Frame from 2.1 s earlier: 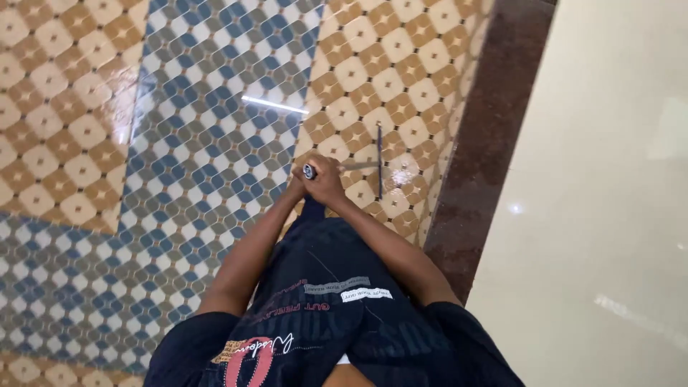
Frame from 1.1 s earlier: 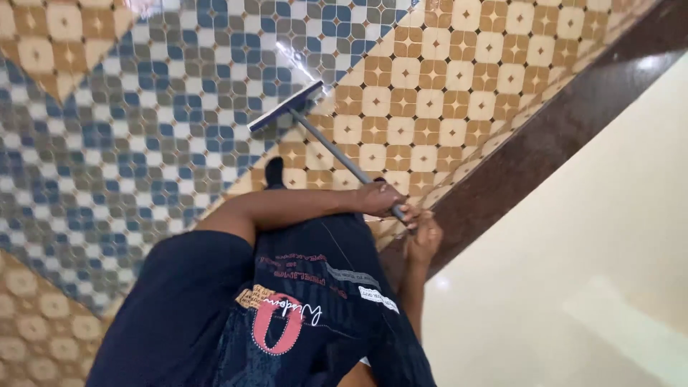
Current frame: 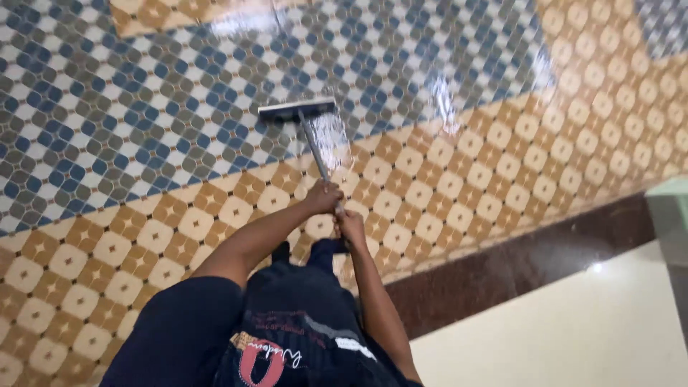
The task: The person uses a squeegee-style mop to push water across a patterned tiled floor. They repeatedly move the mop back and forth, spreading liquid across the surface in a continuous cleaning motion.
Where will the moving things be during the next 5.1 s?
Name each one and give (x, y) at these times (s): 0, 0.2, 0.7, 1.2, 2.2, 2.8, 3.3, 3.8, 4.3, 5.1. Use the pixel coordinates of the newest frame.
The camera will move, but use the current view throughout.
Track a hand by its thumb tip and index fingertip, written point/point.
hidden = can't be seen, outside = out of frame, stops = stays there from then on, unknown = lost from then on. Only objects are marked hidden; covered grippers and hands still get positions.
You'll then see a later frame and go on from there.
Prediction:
long-handled floor squeegee: (314, 148) (313, 158) (309, 205) (292, 204) (287, 211) (291, 209) (299, 212) (297, 171) (333, 202) (369, 183)
left hand: (337, 212)/(343, 201) (342, 232)/(349, 223) (339, 280)/(333, 268) (332, 236)/(337, 238) (313, 260)/(312, 252) (307, 261)/(305, 235) (331, 268)/(326, 270) (324, 222)/(318, 228) (378, 281)/(379, 292) (404, 251)/(404, 259)
right hand: (338, 212)/(335, 223) (346, 242)/(339, 250) (316, 280)/(317, 282) (316, 252)/(313, 255) (284, 272)/(283, 268) (286, 277)/(288, 270) (319, 279)/(319, 275) (308, 228)/(306, 225) (375, 298)/(378, 283) (402, 262)/(405, 248)

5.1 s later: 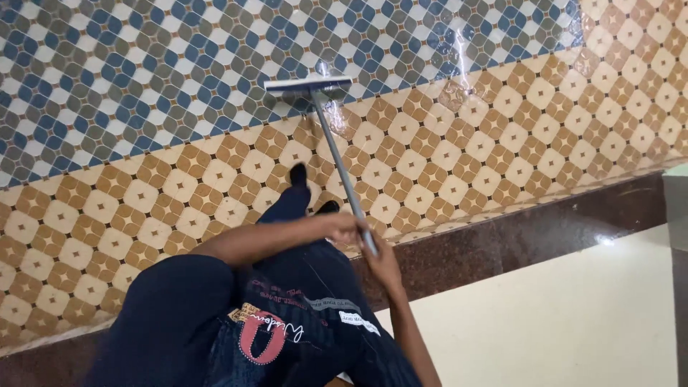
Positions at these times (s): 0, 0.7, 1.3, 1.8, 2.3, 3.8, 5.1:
long-handled floor squeegee: (335, 156) (311, 15) (372, 99) (431, 76) (425, 52) (555, 115) outside
left hand: (373, 229)/(372, 237) (350, 69)/(352, 72) (417, 177)/(422, 181) (474, 141)/(476, 149) (466, 124)/(467, 136) (600, 189)/(601, 197) (582, 60)/(582, 58)
right hand: (361, 243)/(368, 227) (342, 93)/(347, 86) (405, 179)/(410, 168) (488, 153)/(487, 139) (457, 130)/(457, 119) (599, 204)/(591, 189) (634, 51)/(629, 41)

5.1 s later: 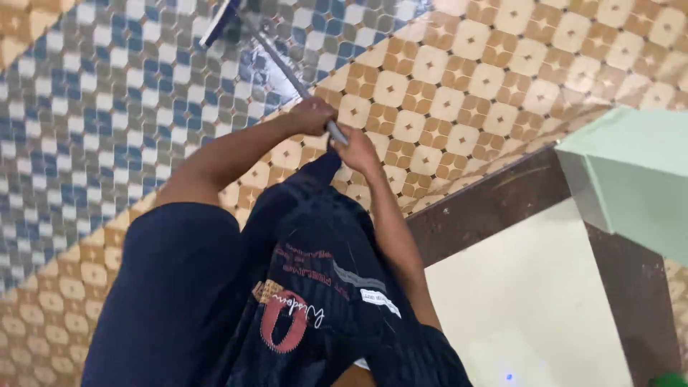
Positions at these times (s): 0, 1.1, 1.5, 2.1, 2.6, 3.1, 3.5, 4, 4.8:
long-handled floor squeegee: (282, 65) (435, 47) outside outside outside outside outside outside outside
left hand: (327, 134)/(329, 129) (472, 151)/(471, 150) (452, 87)/(455, 86) (506, 48)/(514, 39) outside outside outside outside outside
right hand: (335, 149)/(337, 130) (522, 160)/(520, 130) (456, 97)/(455, 77) (543, 31)/outside outside outside outside outside outside

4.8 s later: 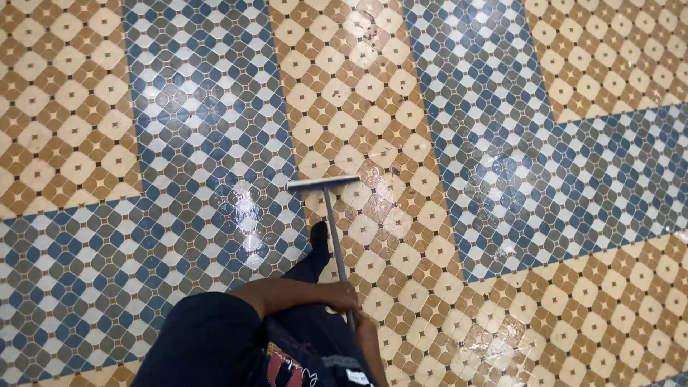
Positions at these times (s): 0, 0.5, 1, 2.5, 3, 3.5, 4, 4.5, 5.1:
long-handled floor squeegee: (335, 242) (310, 180) (290, 264) (182, 292) (130, 345) outside outside (105, 385) outside
left hand: (350, 310)/(361, 316) (359, 230)/(366, 226) (351, 308)/(360, 302) (237, 349)/(241, 346) outside outside outside outside outside
right hand: (351, 319)/(352, 315) (356, 239)/(356, 223) (353, 325)/(351, 315) (221, 379)/(226, 353) outside outside outside outside outside

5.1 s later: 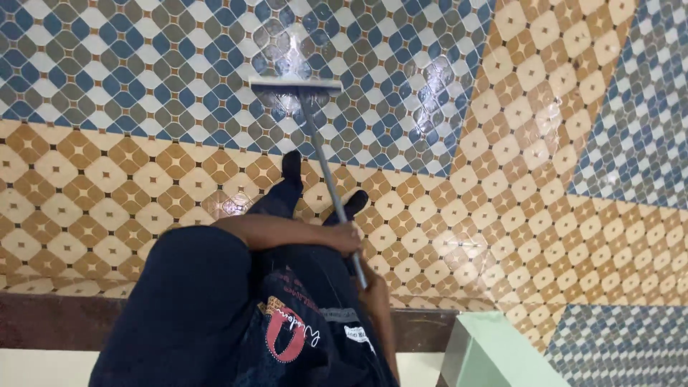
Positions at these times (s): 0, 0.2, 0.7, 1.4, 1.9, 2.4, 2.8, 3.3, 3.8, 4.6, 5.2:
long-handled floor squeegee: (325, 170) (309, 132) (319, 120) (325, 39) (347, 73) (340, 33) outside outside outside (194, 71) (176, 97)
left hand: (348, 249)/(355, 248) (338, 210)/(340, 210) (352, 208)/(357, 207) (363, 137)/(364, 137) (375, 156)/(374, 155) (372, 143)/(373, 142) (316, 96)/(317, 95) (321, 97)/(315, 95) (258, 18)/(257, 15) (237, 162)/(250, 161) (235, 196)/(238, 197)
right hand: (355, 276)/(361, 256) (333, 228)/(339, 209) (356, 233)/(363, 210) (369, 154)/(378, 131) (369, 177)/(377, 161) (374, 148)/(384, 129) (305, 104)/(316, 87) (297, 91)/(311, 78) (238, 27)/(255, 13) (231, 171)/(242, 143) (209, 219)/(225, 187)

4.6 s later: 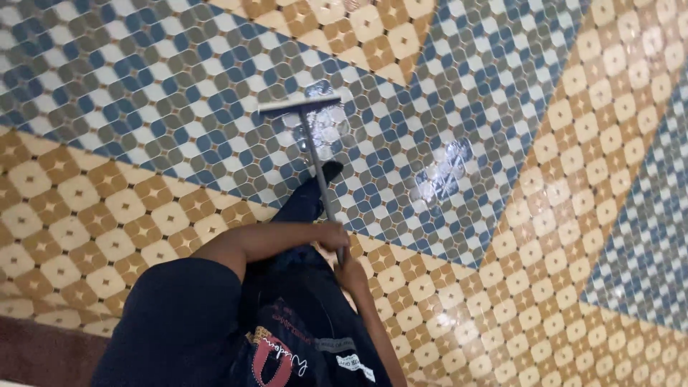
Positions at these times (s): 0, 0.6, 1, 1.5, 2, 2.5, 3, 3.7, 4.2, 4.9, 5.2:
long-handled floor squeegee: (318, 170) (303, 191) (255, 172) (224, 218) (220, 238) (238, 273) (232, 276) (236, 283) (243, 308) (190, 186) (190, 207)
left hand: (336, 249)/(346, 250) (328, 280)/(329, 280) (290, 244)/(298, 248) (271, 281)/(283, 271) (268, 290)/(278, 282) (276, 332)/(289, 316) (279, 332)/(287, 312) (277, 336)/(287, 320) (277, 381)/(285, 365) (218, 247)/(227, 244) (212, 290)/(216, 290)
right hand: (335, 260)/(347, 236) (323, 309)/(337, 279) (278, 257)/(291, 243) (242, 317)/(254, 289) (251, 323)/(264, 299) (259, 353)/(273, 331) (256, 360)/(270, 332) (260, 364)/(273, 340) outside/(275, 380) (197, 262)/(218, 241) (188, 316)/(210, 301)

